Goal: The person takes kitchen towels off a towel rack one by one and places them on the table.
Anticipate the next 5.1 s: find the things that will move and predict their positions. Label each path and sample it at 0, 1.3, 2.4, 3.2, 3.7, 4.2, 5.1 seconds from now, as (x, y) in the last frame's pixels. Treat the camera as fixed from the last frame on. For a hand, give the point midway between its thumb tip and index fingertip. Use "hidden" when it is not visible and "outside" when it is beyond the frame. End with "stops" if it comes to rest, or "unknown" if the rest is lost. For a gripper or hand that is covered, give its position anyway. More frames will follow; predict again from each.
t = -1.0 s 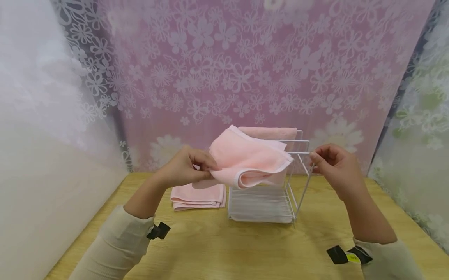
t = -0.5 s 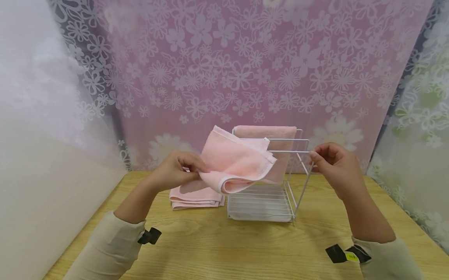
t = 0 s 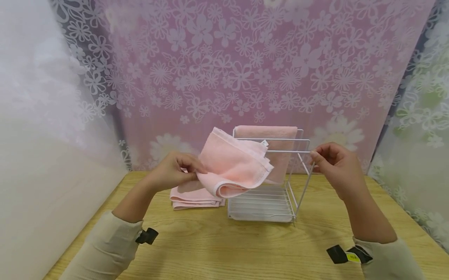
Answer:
pink folded towel: (232, 163) (190, 205) (149, 202) (126, 211) (139, 201) (142, 195) (146, 191)
left hand: (208, 176) (192, 181) (155, 177) (133, 184) (144, 172) (147, 166) (148, 164)

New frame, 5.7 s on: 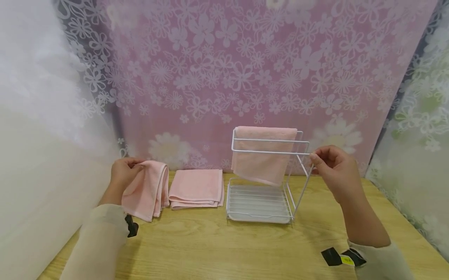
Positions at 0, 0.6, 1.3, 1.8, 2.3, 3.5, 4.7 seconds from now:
left hand: (149, 163) (152, 164) (148, 163) (149, 168) (161, 168) (206, 157) (233, 141)

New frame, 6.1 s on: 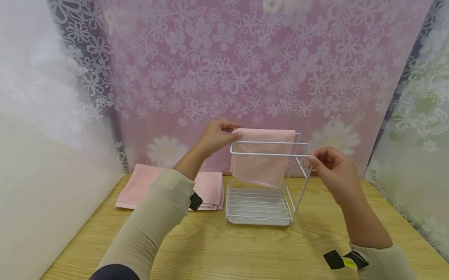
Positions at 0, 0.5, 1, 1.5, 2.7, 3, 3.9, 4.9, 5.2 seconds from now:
pink folded towel: (262, 156) (262, 156) (262, 156) (262, 156) (263, 147) (265, 147) (270, 146) (268, 142) (265, 142)
left hand: (247, 131) (251, 131) (257, 133) (262, 133) (265, 123) (268, 123) (267, 140) (255, 143) (249, 144)

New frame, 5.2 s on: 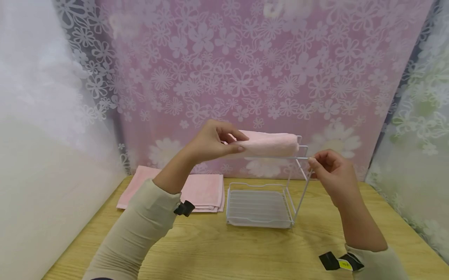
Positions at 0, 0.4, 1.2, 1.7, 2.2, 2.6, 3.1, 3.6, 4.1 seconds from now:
pink folded towel: (265, 144) (258, 145) (249, 153) (239, 158) (231, 159) (216, 157) (191, 178) (195, 184) (203, 191)
left hand: (250, 145) (244, 148) (227, 156) (218, 164) (207, 165) (195, 161) (185, 161) (187, 168) (194, 172)

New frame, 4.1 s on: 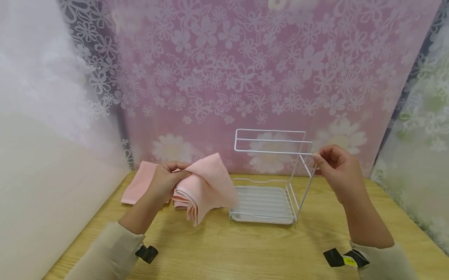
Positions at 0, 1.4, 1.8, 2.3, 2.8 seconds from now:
pink folded towel: (206, 187) (195, 221) (193, 221) (195, 225) (198, 227)
left hand: (197, 169) (178, 205) (176, 204) (177, 214) (180, 208)

